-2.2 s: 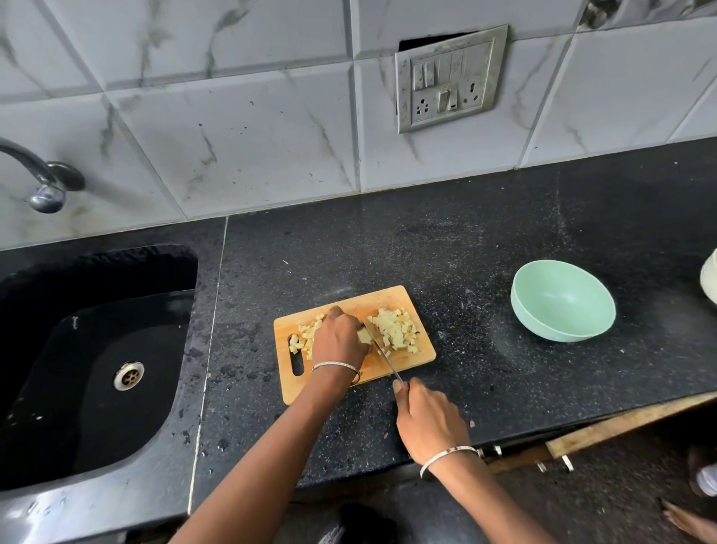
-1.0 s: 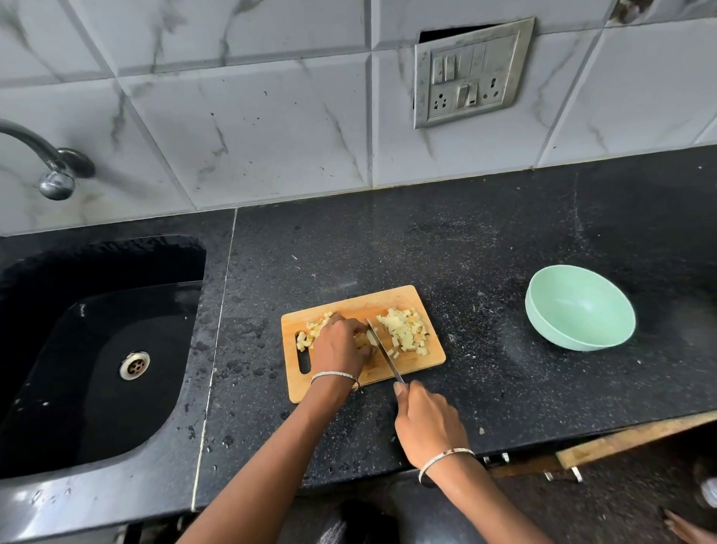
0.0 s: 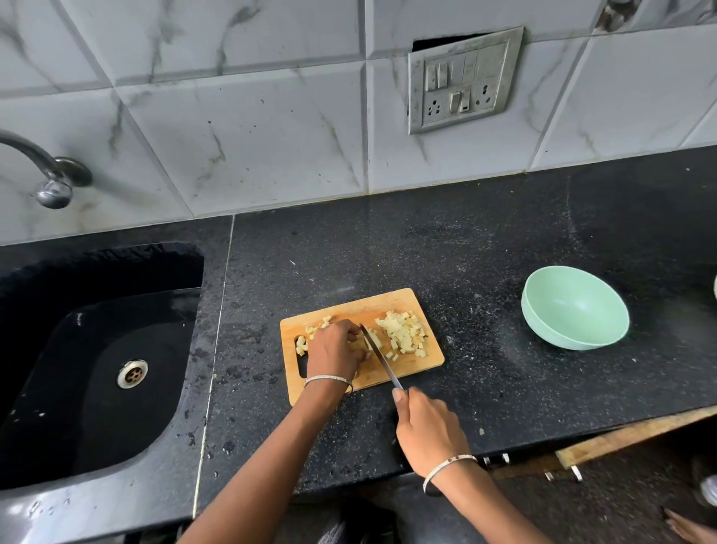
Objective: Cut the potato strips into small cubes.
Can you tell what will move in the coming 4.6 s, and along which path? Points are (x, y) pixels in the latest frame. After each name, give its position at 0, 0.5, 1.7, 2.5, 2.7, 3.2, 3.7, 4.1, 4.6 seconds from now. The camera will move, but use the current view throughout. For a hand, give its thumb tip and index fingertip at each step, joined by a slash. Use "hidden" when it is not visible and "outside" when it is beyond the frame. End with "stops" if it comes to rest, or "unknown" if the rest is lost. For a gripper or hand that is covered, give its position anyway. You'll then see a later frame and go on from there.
black-handled kitchen knife: (395, 381) (401, 379) (388, 385) (396, 384) (394, 386) (392, 398) (396, 397) (407, 383) (402, 393)
left hand: (365, 350)/(359, 331) (356, 352)/(358, 337) (358, 351)/(361, 345) (351, 350)/(352, 335) (354, 356)/(358, 347) (358, 362)/(361, 351) (365, 354)/(364, 349) (367, 365)/(361, 352) (370, 359)/(366, 342)

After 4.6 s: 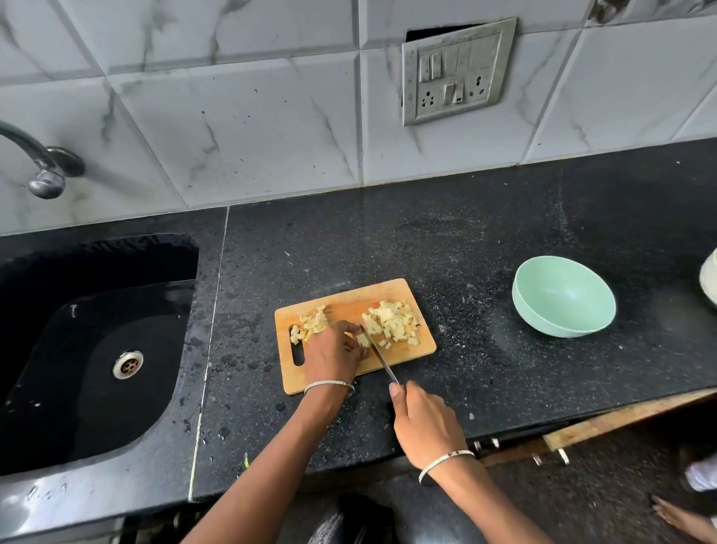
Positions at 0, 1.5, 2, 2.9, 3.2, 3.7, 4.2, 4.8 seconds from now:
left hand: (363, 346)/(360, 330) (355, 344)/(358, 336) (351, 346)/(356, 337) (350, 342)/(349, 345) (351, 344)/(352, 345) (332, 338)/(340, 330) (367, 336)/(363, 340) (326, 329)/(334, 315)

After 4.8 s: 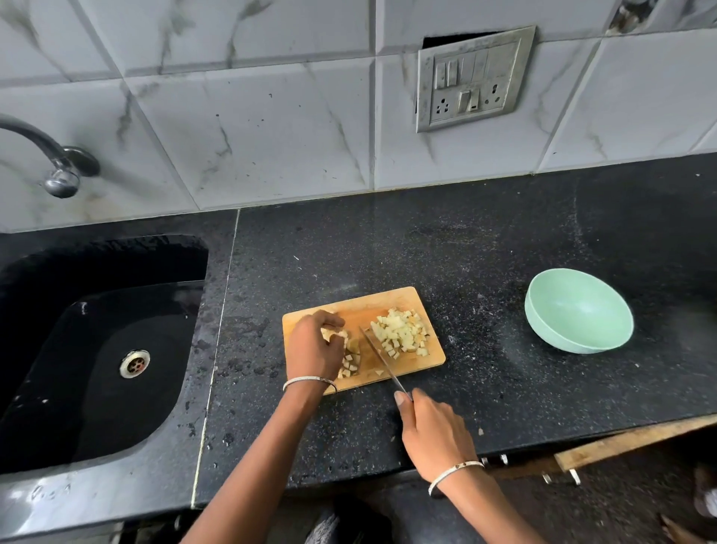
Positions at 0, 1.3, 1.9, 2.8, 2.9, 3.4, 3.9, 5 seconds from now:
black-handled kitchen knife: (399, 384) (405, 377) (388, 366) (394, 375) (392, 376) (378, 362) (396, 378) (387, 376)
left hand: (334, 336)/(342, 323) (368, 348)/(368, 328) (361, 345)/(367, 337) (360, 348)/(362, 337) (361, 347)/(362, 336) (358, 346)/(362, 337) (349, 341)/(358, 339) (341, 338)/(351, 336)
right hand: (401, 390)/(409, 412) (408, 381)/(406, 407) (389, 372)/(393, 391) (398, 381)/(400, 404) (395, 380)/(398, 405) (387, 381)/(391, 390) (400, 382)/(404, 402) (391, 384)/(397, 398)

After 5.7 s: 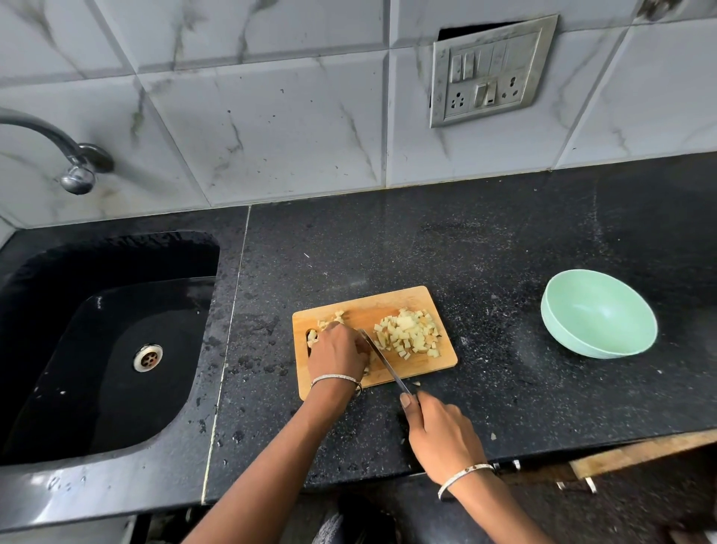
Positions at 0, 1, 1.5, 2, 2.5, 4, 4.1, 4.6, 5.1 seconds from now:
black-handled kitchen knife: (402, 385) (420, 377) (421, 376) (405, 379) (408, 373) (416, 379) (413, 382) (407, 381) (421, 368)
left hand: (361, 350)/(366, 345) (371, 338)/(368, 329) (374, 341)/(370, 331) (370, 340)/(374, 335) (369, 337)/(373, 332) (376, 337)/(375, 331) (376, 335)/(376, 331) (372, 335)/(374, 337) (373, 327)/(372, 319)
right hand: (406, 392)/(414, 416) (425, 382)/(426, 415) (424, 381)/(425, 412) (407, 383)/(413, 406) (407, 377)/(416, 399) (418, 384)/(426, 409) (413, 386)/(422, 411) (405, 381)/(415, 390) (423, 372)/(428, 397)

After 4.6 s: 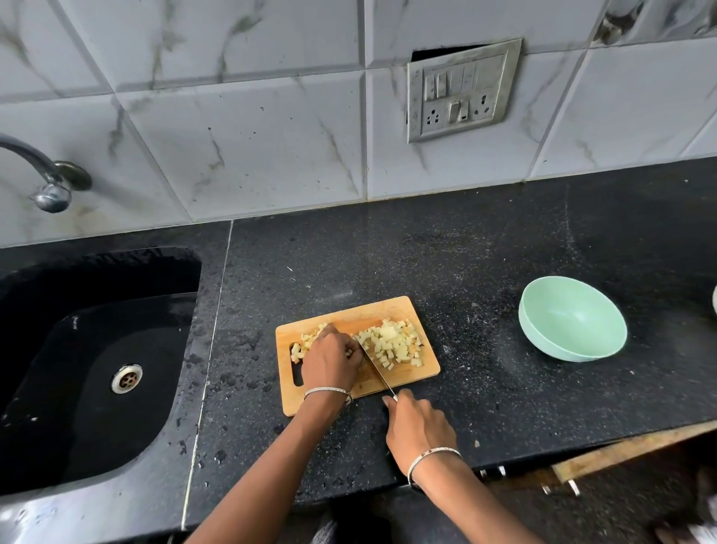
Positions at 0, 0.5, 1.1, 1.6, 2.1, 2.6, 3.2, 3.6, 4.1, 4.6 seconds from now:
black-handled kitchen knife: (391, 391) (404, 378) (412, 364) (418, 370) (417, 375) (481, 357) (456, 354) stops
left hand: (355, 347)/(358, 349) (356, 339)/(355, 331) (359, 336)/(359, 322) (387, 339)/(382, 328) (379, 336)/(384, 313) (377, 329)/(378, 327) (369, 344)/(382, 339) (377, 357)/(382, 343) (374, 352)/(380, 348) (383, 355)/(383, 351)
right hand: (388, 392)/(399, 401) (406, 382)/(412, 407) (414, 367)/(420, 390) (417, 375)/(423, 403) (409, 371)/(419, 400) (477, 365)/(493, 387) (402, 367)/(408, 357) (395, 363)/(400, 359) (391, 358)/(392, 352) (398, 354)/(398, 348)

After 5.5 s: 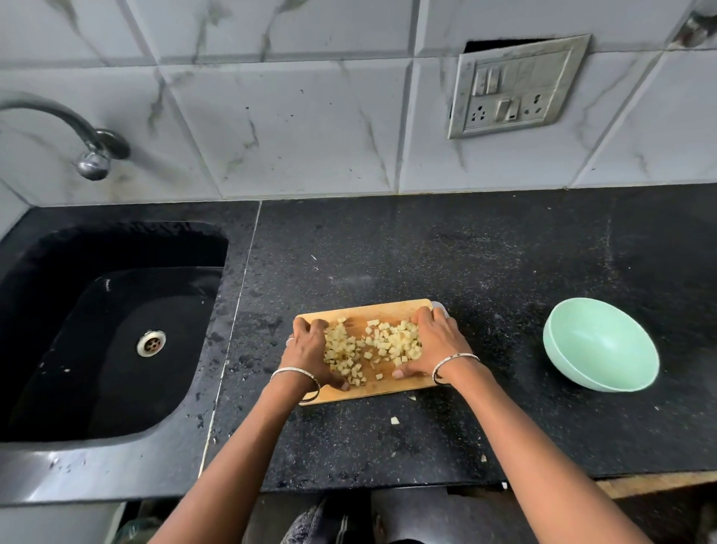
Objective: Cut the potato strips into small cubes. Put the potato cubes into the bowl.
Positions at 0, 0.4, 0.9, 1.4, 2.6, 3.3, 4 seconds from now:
mint green bowl: (600, 344) (600, 344) (600, 344) (600, 344) (595, 344) (532, 340) (532, 340)
left hand: (348, 390)/(325, 326) (352, 375)/(342, 328) (358, 354)/(361, 325) (359, 329)/(360, 329) (357, 337)/(358, 331) (355, 390)/(337, 326) (363, 375)/(352, 323)
right hand: (392, 376)/(417, 322) (369, 358)/(368, 328) (410, 338)/(383, 330) (412, 335)/(409, 325) (554, 361)/(565, 368) (381, 385)/(416, 330) (366, 387)/(369, 324)

